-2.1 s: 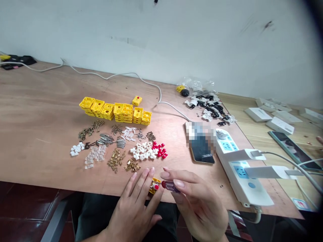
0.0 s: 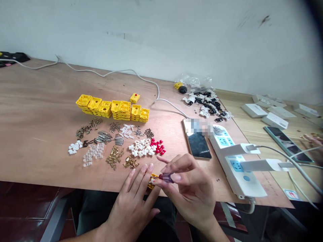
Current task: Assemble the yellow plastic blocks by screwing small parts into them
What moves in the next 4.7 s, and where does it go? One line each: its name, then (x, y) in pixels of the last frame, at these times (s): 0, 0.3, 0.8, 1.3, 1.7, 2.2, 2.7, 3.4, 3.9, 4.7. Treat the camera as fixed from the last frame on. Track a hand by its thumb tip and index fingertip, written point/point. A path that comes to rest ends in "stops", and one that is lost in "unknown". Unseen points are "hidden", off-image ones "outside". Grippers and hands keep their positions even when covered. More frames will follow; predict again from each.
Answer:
purple and red handled screwdriver: (166, 177) (165, 183) (169, 183) (165, 178) (164, 182) (172, 138) (164, 119) (178, 140) (174, 164) (187, 181)
small metal screw: hidden hidden hidden hidden hidden hidden hidden hidden (143, 171) (150, 184)
left hand: (161, 206)/(159, 181) (161, 206)/(160, 181) (160, 206)/(161, 181) (160, 206)/(161, 181) (161, 205)/(160, 182) (158, 202)/(157, 179) (156, 196)/(155, 178) (147, 177)/(148, 162) (144, 170)/(150, 170) (145, 186)/(144, 180)
right hand: (163, 182)/(173, 182) (165, 187)/(172, 186) (165, 193)/(180, 188) (166, 186)/(172, 182) (164, 187)/(168, 185) (169, 145)/(182, 138) (160, 122)/(170, 116) (174, 146)/(195, 137) (175, 167)/(200, 161) (190, 180)/(220, 181)

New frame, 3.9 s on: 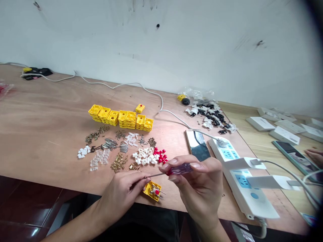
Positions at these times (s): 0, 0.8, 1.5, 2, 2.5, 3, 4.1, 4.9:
purple and red handled screwdriver: (174, 171) (187, 189) (173, 193) (170, 195) (170, 195) (169, 197) (170, 200) (167, 199)
small metal screw: (146, 177) (152, 190) (149, 193) hidden hidden hidden hidden hidden
left hand: (147, 177)/(152, 178) (147, 193)/(146, 188) (147, 196)/(150, 190) (145, 193)/(151, 189) (147, 199)/(153, 195) (147, 200)/(153, 195) stops
right hand: (175, 174)/(197, 169) (190, 189)/(216, 188) (174, 194)/(190, 195) (177, 199)/(189, 199) (175, 200)/(182, 202) (170, 207)/(181, 200) (168, 205)/(182, 207) (174, 221)/(151, 205)

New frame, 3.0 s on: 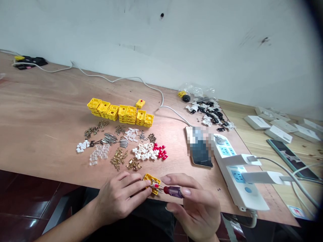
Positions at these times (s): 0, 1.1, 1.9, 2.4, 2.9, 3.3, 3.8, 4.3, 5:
purple and red handled screwdriver: (171, 191) (172, 194) (170, 193) (168, 193) (168, 192) (163, 189) (168, 194) (168, 196) (171, 193)
right hand: (171, 200)/(184, 194) (169, 199)/(184, 201) (176, 214)/(153, 198) (173, 204)/(163, 177) (175, 201)/(167, 182) (173, 200)/(165, 191) (172, 201)/(174, 193) (177, 208)/(177, 196) (175, 196)/(181, 203)

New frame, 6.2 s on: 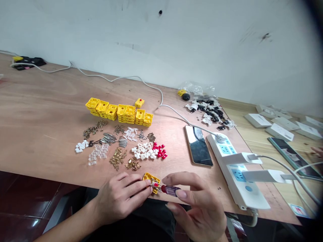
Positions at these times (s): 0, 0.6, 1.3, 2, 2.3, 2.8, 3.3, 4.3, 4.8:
purple and red handled screwdriver: (168, 190) (165, 190) (164, 192) (168, 190) (167, 191) (168, 190) (167, 191) (164, 189) (188, 178)
right hand: (170, 198)/(176, 198) (169, 202)/(170, 196) (165, 197)/(169, 198) (167, 195)/(174, 191) (165, 196)/(174, 196) (166, 195)/(178, 196) (165, 194)/(176, 197) (162, 193)/(172, 191) (179, 183)/(192, 179)

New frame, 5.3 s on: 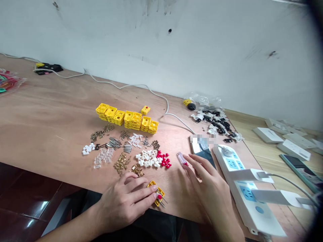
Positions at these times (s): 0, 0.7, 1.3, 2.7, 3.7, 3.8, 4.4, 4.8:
purple and red handled screwdriver: (183, 162) (193, 166) (193, 166) hidden hidden (184, 155) (187, 149) (200, 157)
left hand: (153, 199)/(160, 195) (150, 209)/(158, 202) (148, 204)/(151, 201) (91, 134)/(99, 132) (128, 136)/(133, 138) (135, 137)/(141, 139) (139, 138)/(143, 141) (134, 187)/(144, 190)
right hand: (189, 167)/(184, 159) (160, 199)/(156, 188) (163, 193)/(157, 187) unknown

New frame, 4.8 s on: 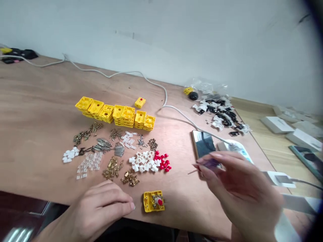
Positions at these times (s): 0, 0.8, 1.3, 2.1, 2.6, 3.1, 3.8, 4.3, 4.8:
purple and red handled screwdriver: (206, 165) (112, 123) (108, 127) (179, 199) (178, 204) (175, 209) (180, 221) stops
small metal screw: hidden hidden hidden (144, 199) (148, 207) (145, 208) (147, 215) (151, 215) (151, 215)
left hand: (120, 212)/(135, 210) (123, 213)/(132, 216) (126, 210)/(132, 210) (132, 210)/(142, 201) (136, 209)/(145, 201) stops
right hand: (200, 169)/(207, 157) (110, 130)/(111, 119) (107, 134)/(105, 123) (179, 205)/(202, 199) (178, 206)/(198, 201) (176, 212)/(192, 210) (181, 220)/(199, 220) (182, 223)/(204, 229) (180, 221)/(202, 226)

